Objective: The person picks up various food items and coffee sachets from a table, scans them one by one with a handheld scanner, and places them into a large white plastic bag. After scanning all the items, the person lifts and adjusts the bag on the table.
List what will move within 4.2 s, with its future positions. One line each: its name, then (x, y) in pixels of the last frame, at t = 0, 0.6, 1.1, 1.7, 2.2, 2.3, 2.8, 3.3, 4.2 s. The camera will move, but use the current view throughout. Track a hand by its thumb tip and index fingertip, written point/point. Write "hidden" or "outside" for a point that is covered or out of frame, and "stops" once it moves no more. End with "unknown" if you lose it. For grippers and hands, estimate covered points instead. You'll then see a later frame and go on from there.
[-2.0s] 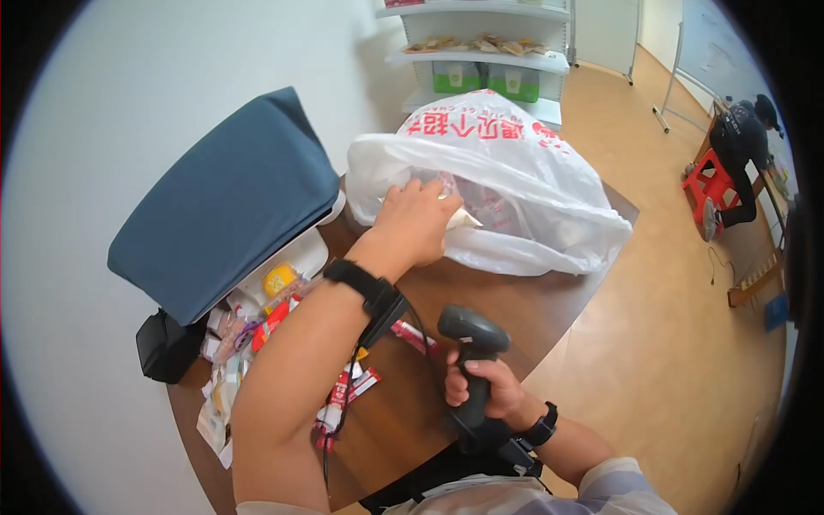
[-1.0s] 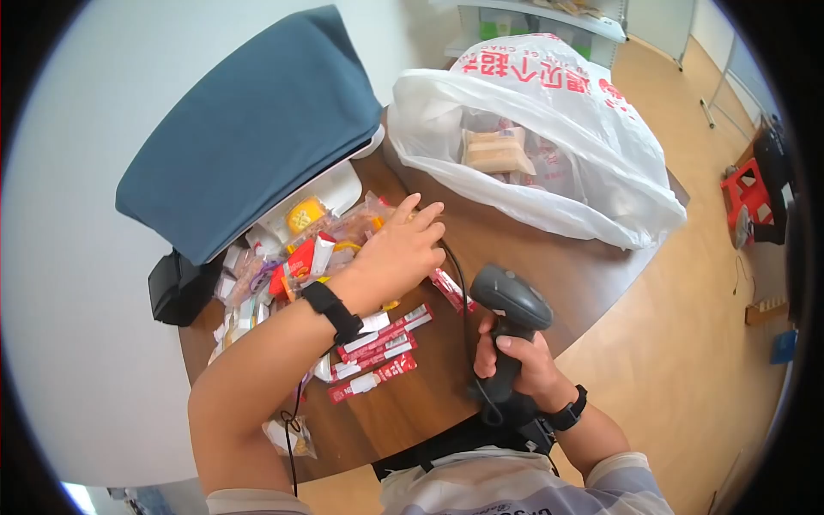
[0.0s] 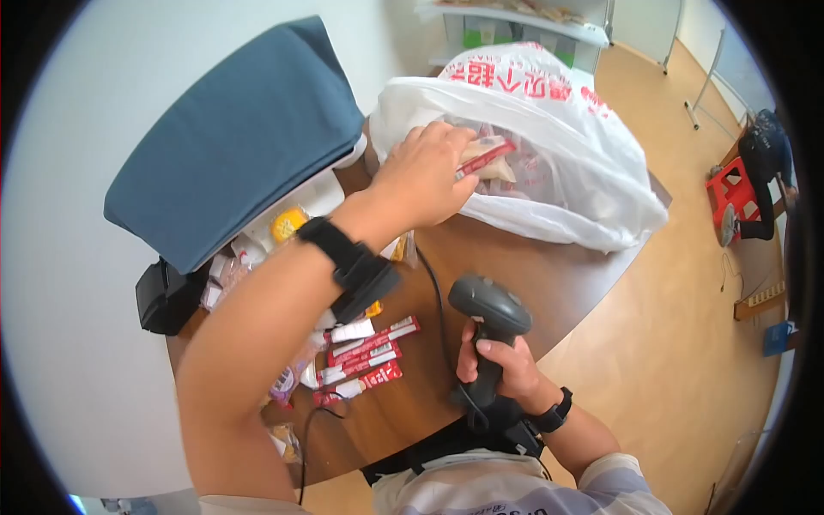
large white plastic bag with red print: (528, 149) (528, 149) (528, 149) (528, 149) (514, 152) (513, 151) (516, 169) stops
clear snack pouch with orange edges: (350, 236) (359, 241) (403, 220) (470, 141) (446, 158) stops
small clear packet of golden snack: (403, 247) (403, 247) (403, 247) (403, 247) (403, 247) (403, 247) (393, 239) (398, 226) (536, 218)
left hand: (468, 171)/(467, 140) (354, 238)/(358, 222) (379, 197)/(374, 198) (438, 145)/(437, 148) (473, 211)/(487, 187) (493, 217)/(505, 204) (381, 232)/(384, 209) (403, 251)/(407, 204) (363, 292)/(362, 258)

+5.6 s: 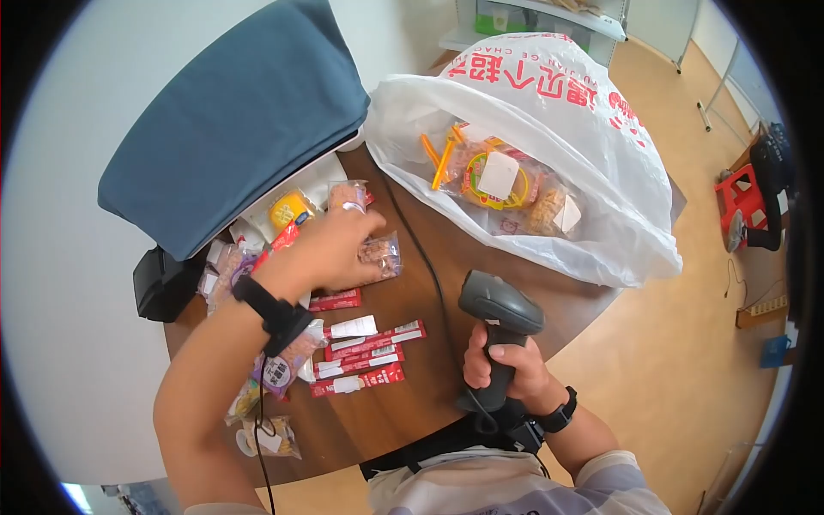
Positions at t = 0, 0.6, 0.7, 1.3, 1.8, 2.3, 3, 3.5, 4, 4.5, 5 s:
black handheld barcode scanner: (501, 324) (504, 338) (509, 334) (507, 322) (483, 332) (503, 343) (508, 333) (499, 334) (482, 340) (489, 338) (486, 333)
large white plastic bag with red print: (530, 157) (530, 157) (530, 157) (530, 157) (530, 157) (530, 157) (546, 150) (529, 158) stops
purple-and-clear wrapped snack bar: (377, 256) (429, 232) (476, 205) (540, 179) stops
red coffee sachet: (375, 340) (375, 340) (375, 340) (375, 340) (407, 258) (547, 179) (550, 229) stops
red coffee sachet with white labels: (335, 331) (335, 331) (335, 331) (335, 331) (335, 331) (335, 331) (335, 331) (336, 306) (338, 288) (439, 166) (480, 158)
left hand: (375, 259)/(380, 221) (435, 196)/(442, 187) (484, 171)/(484, 166) (383, 324)/(388, 295) (398, 240)/(392, 242) (523, 157)/(523, 151) (515, 101)/(516, 57) (340, 312)/(336, 295) (340, 298)/(331, 283) (402, 160)/(406, 150) (322, 352)/(331, 319)
right hand: (495, 350)/(480, 340) (488, 371)/(477, 355) (494, 364)/(480, 351) (501, 351)/(484, 338) (473, 365)/(464, 350) (490, 378)/(479, 360) (494, 369)/(485, 353) (492, 370)/(479, 351) (477, 375)/(466, 357) (477, 370)/(466, 356) (484, 363)/(470, 349)

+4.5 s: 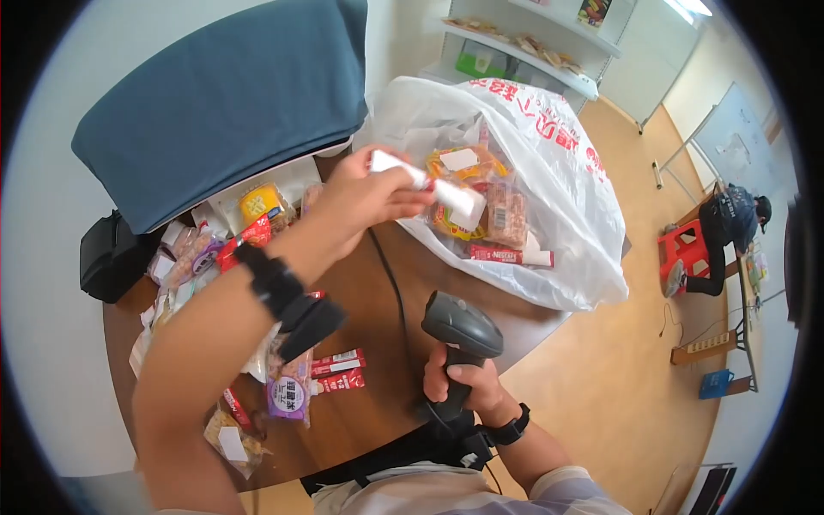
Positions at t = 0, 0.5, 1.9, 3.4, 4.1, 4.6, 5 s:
black handheld barcode scanner: (462, 342) (460, 338) (465, 347) (458, 349) (461, 345) (334, 392) (354, 450)
red coffee sachet with white labels: (427, 184) (457, 184) (457, 184) (457, 184) hidden hidden hidden
purple-and-clear wrapped snack bar: (290, 380) (290, 380) (419, 248) (423, 229) stops
small clear packet of golden snack: (234, 443) (234, 443) (234, 443) (321, 316) (462, 175) stops
left hand: (409, 170)/(410, 162) (296, 348)/(307, 315) (428, 200)/(429, 205) (311, 327)/(330, 276) (438, 315)/(404, 235) (358, 409)/(371, 382) (346, 427)/(355, 400)
right hand: (453, 371)/(439, 360) (459, 364)/(442, 353) (453, 373)/(440, 362) (449, 379)/(438, 366) (463, 368)/(434, 336) (367, 436)/(340, 383) (243, 438)/(216, 426)

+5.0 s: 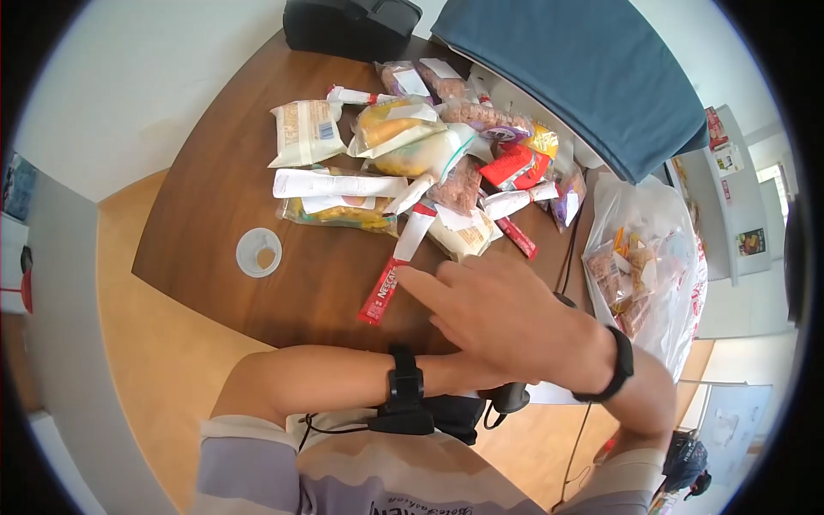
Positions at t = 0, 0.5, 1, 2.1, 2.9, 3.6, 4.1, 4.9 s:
black handheld barcode scanner: (512, 393) (516, 342) (534, 344) (525, 313) (526, 319) (534, 336) (519, 308) (534, 334)
red coffee sachet: (398, 264) (462, 236) (591, 335) hidden hidden hidden hidden hidden
pair of red coffee sachets: (466, 295) (466, 295) (466, 295) (582, 284) (601, 292) hidden hidden hidden
red coffee sachet: (514, 234) (514, 234) (514, 234) (514, 234) (514, 234) (514, 234) (531, 243) hidden
left hand: (544, 371)/(548, 353) (539, 371)/(548, 349) (534, 385)/(549, 362) (538, 342)/(541, 328) (539, 338)/(535, 336) (542, 365)/(541, 357) (533, 327)/(530, 326) (541, 364)/(539, 358)
right hand: (447, 318)/(425, 283) (524, 246)/(524, 231) (599, 333)/(599, 325) (576, 299)/(582, 297) (602, 309)/(598, 293) (649, 279)/(668, 259) (551, 266)/(557, 258) (574, 239)/(583, 211)

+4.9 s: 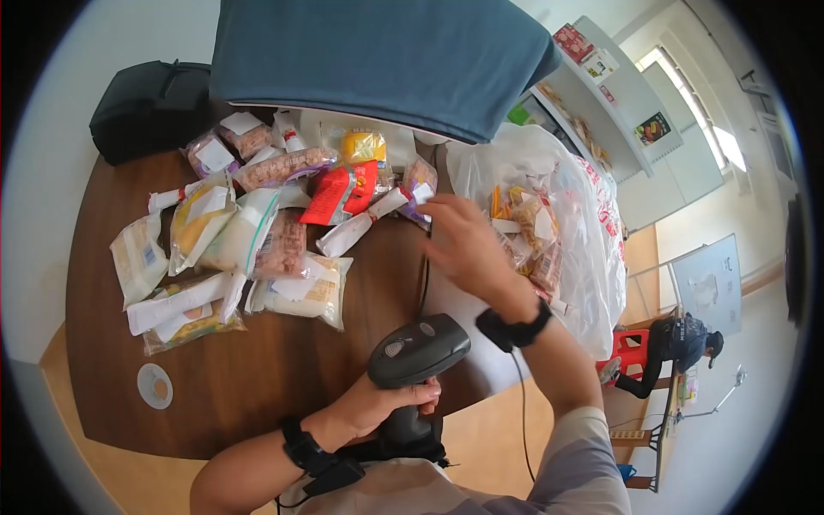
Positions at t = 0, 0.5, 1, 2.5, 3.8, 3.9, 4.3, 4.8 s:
black handheld barcode scanner: (415, 366) (393, 348) (410, 360) (409, 357) (407, 359) (403, 357) (393, 345) (407, 357)
red coffee sachet with white labels: (364, 220) (444, 241) hidden hidden hidden hidden hidden hidden
purple-and-clear wrapped snack bar: (418, 188) (418, 188) (418, 188) (420, 192) (551, 187) (551, 187) (551, 187) hidden
purple-and-clear wrapped snack bar: hidden (375, 191) (375, 191) (375, 191) (360, 204) (356, 199) (444, 262) (568, 218)
left hand: (435, 393)/(432, 385) (417, 368)/(414, 364) (429, 383)/(425, 376) (431, 378)/(427, 375) (428, 381)/(428, 377) (426, 380)/(426, 376) (416, 366)/(414, 360) (427, 381)/(425, 376)
right hand: (427, 241)/(425, 209) (466, 264)/(465, 249) (529, 227)/(540, 191) (427, 225)/(434, 181) (385, 233)/(380, 191) (374, 220)/(369, 182) (452, 298)/(455, 262) (471, 242)/(475, 200)

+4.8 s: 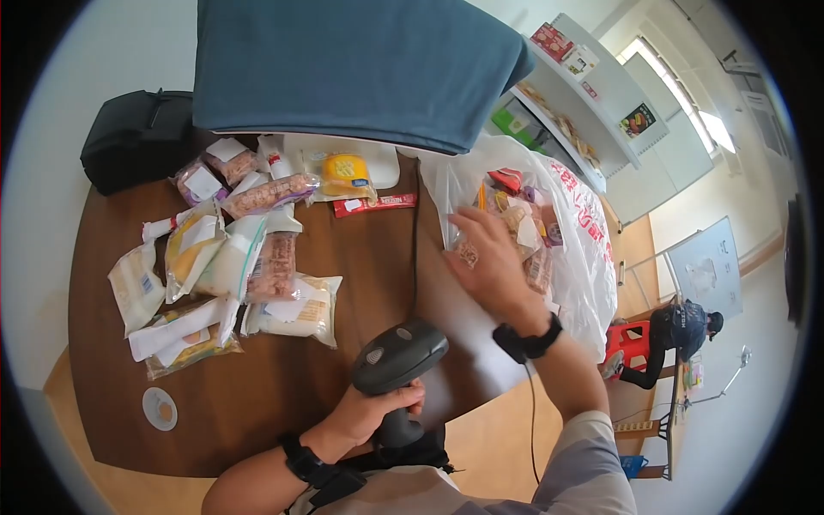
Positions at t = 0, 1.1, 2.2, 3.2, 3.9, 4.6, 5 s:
black handheld barcode scanner: (398, 370) (385, 359) (385, 359) (393, 367) (389, 366) (382, 361) (376, 362)
pale food packet with yellow label: (344, 174) (443, 284) (520, 213) hidden hidden hidden hidden
red coffee sachet: (375, 203) (375, 203) (426, 248) hidden hidden hidden hidden
purple-and-clear wrapped snack bar: (269, 194) (269, 194) (269, 194) (271, 194) (546, 218) hidden hidden
red coffee sachet with white labels: (274, 158) (274, 158) (274, 158) (274, 158) (274, 158) (277, 170) (396, 208)
left hand: (419, 392)/(417, 387) (410, 383)/(407, 380) (409, 382)/(409, 379) (415, 391)/(414, 388) (413, 385)/(412, 385) (408, 381)/(406, 382) (401, 377)/(401, 378)
right hand: (455, 253)/(456, 212) (470, 290)/(457, 290) (451, 255)/(450, 245) (304, 211)/(295, 178) (546, 232)/(558, 214) (279, 194)/(288, 172) (448, 220)/(433, 211)

